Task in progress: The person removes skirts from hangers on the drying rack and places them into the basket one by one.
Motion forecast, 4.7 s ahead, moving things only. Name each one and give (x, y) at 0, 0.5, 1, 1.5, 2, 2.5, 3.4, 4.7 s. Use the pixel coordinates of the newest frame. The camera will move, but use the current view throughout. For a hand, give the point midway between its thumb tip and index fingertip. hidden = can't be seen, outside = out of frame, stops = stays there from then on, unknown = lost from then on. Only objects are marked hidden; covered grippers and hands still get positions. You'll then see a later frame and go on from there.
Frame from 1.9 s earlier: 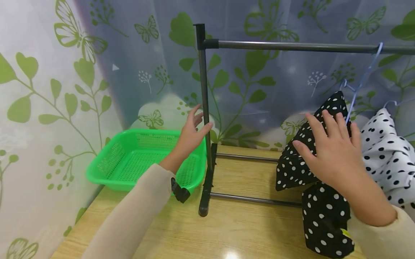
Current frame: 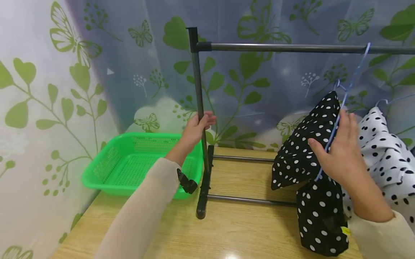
black skirt with white polka dots: (310, 165) (310, 165) (310, 165) (310, 165) (310, 165) (313, 166) (316, 165) (323, 168)
right hand: (321, 124) (321, 125) (316, 128) (316, 129) (315, 129) (316, 130) (322, 129) (332, 139)

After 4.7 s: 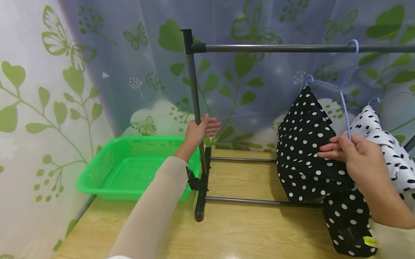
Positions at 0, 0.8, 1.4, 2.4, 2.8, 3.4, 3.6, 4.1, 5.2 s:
light blue wire hanger: (341, 90) (340, 84) (333, 87) (315, 93) (311, 97) (307, 100) (307, 103) (301, 105) (299, 107)
black skirt with white polka dots: (316, 164) (312, 162) (306, 163) (293, 170) (290, 173) (285, 177) (285, 178) (282, 179) (278, 183)
left hand: (213, 118) (213, 118) (213, 118) (213, 118) (212, 118) (213, 118) (213, 118) (212, 118) (204, 116)
right hand: (327, 137) (327, 137) (322, 142) (310, 151) (308, 154) (306, 157) (305, 161) (302, 165) (301, 166)

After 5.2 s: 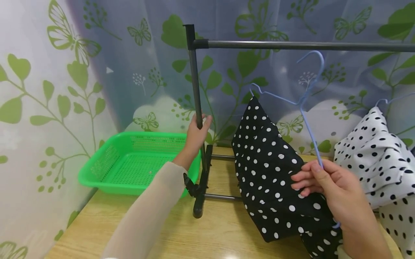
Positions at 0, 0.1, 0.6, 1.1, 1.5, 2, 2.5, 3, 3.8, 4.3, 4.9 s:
left hand: (205, 114) (203, 114) (198, 118) (204, 128) (212, 142) (220, 158) (227, 167) (231, 168) (233, 168) (240, 174) (239, 176)

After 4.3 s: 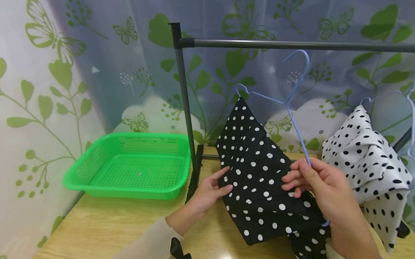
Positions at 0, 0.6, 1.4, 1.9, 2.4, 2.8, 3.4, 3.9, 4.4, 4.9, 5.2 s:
black skirt with white polka dots: (263, 182) (261, 183) (260, 182) (260, 181) (259, 179) (254, 175) (247, 172) (248, 177) (252, 180) stops
left hand: (230, 174) (230, 176) (228, 177) (228, 177) (226, 174) (219, 170) (214, 167) (216, 166) (221, 170) (223, 175) (220, 175)

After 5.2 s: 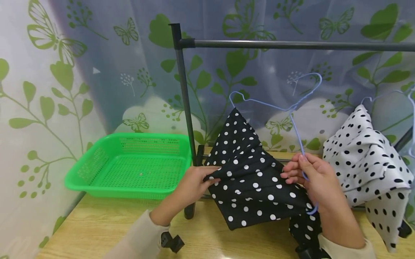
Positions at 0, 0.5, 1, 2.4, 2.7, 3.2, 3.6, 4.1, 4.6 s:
light blue wire hanger: (290, 111) (294, 110) (293, 110) (299, 111) stops
black skirt with white polka dots: (253, 181) (252, 176) (251, 175) (257, 179) (256, 179) (252, 174) (251, 172) stops
left hand: (221, 175) (217, 170) (215, 163) (222, 183) (219, 181) (215, 177) stops
right hand: (289, 157) (294, 157) (296, 157) (302, 153) (301, 154) (302, 154) stops

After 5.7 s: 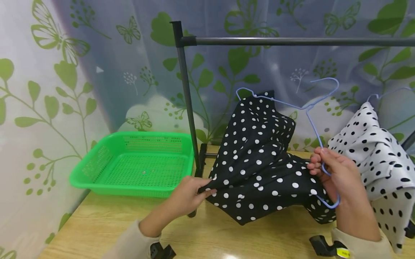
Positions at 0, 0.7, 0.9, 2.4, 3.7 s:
black skirt with white polka dots: (261, 165) (257, 162) (253, 163) (250, 157) (243, 151)
left hand: (218, 186) (207, 177) (204, 175) (189, 176) (173, 161)

